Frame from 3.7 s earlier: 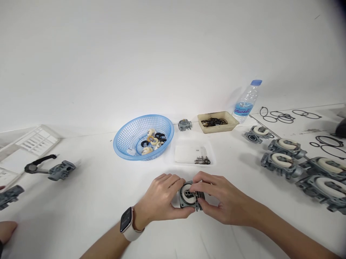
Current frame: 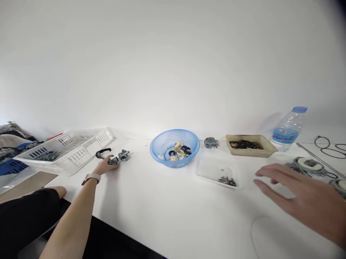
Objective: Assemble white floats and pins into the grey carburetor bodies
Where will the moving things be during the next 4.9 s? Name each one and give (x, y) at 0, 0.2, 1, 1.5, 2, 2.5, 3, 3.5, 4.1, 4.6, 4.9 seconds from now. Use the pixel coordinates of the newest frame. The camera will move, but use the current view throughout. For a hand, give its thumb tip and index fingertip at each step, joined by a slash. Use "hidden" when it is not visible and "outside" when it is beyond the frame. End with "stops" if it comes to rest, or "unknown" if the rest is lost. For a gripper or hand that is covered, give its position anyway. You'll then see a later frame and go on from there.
grey carburetor body: (113, 161) (112, 161) (217, 208) (222, 209) (222, 209) (220, 206) (218, 206) (218, 209) (221, 208) (221, 207) (221, 205)
white plastic float: hidden hidden hidden hidden hidden hidden (166, 152) (218, 197) (218, 206) stops
right hand: (257, 182)/(254, 178) (245, 187)/(242, 186) (227, 224)/(220, 203) (230, 204)/(224, 204) (229, 194)/(228, 196) (169, 154)/(169, 152) (163, 156)/(167, 154) (222, 197)/(224, 201) (222, 215)/(217, 201) (228, 215)/(215, 197) (228, 215)/(216, 197)

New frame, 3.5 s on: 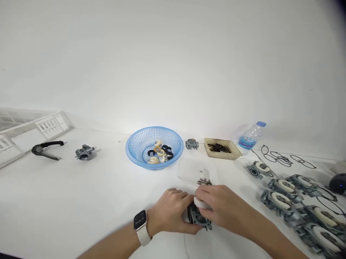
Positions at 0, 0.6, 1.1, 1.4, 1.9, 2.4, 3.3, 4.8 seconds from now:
white plastic float: (201, 203) (200, 211) stops
left hand: (201, 233)/(192, 208) (198, 227)/(196, 206) (197, 229)/(199, 203) (200, 221)/(203, 200) stops
right hand: (204, 202)/(207, 206) (203, 220)/(200, 207) (209, 220)/(199, 204) (210, 220)/(200, 204) (216, 182)/(211, 178) (209, 181)/(201, 180) (208, 200)/(206, 199) (206, 199)/(204, 201)

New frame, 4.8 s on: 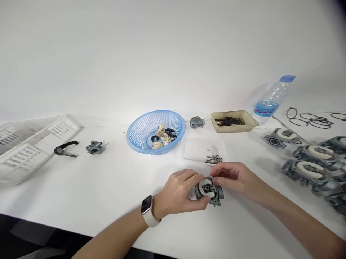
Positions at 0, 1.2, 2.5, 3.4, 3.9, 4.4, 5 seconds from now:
small metal pin: (212, 181) (212, 182) (214, 188) hidden hidden hidden hidden
right hand: (212, 178)/(211, 179) (215, 190)/(211, 180) (223, 197)/(205, 180) (223, 193)/(205, 180) (221, 192)/(208, 189) stops

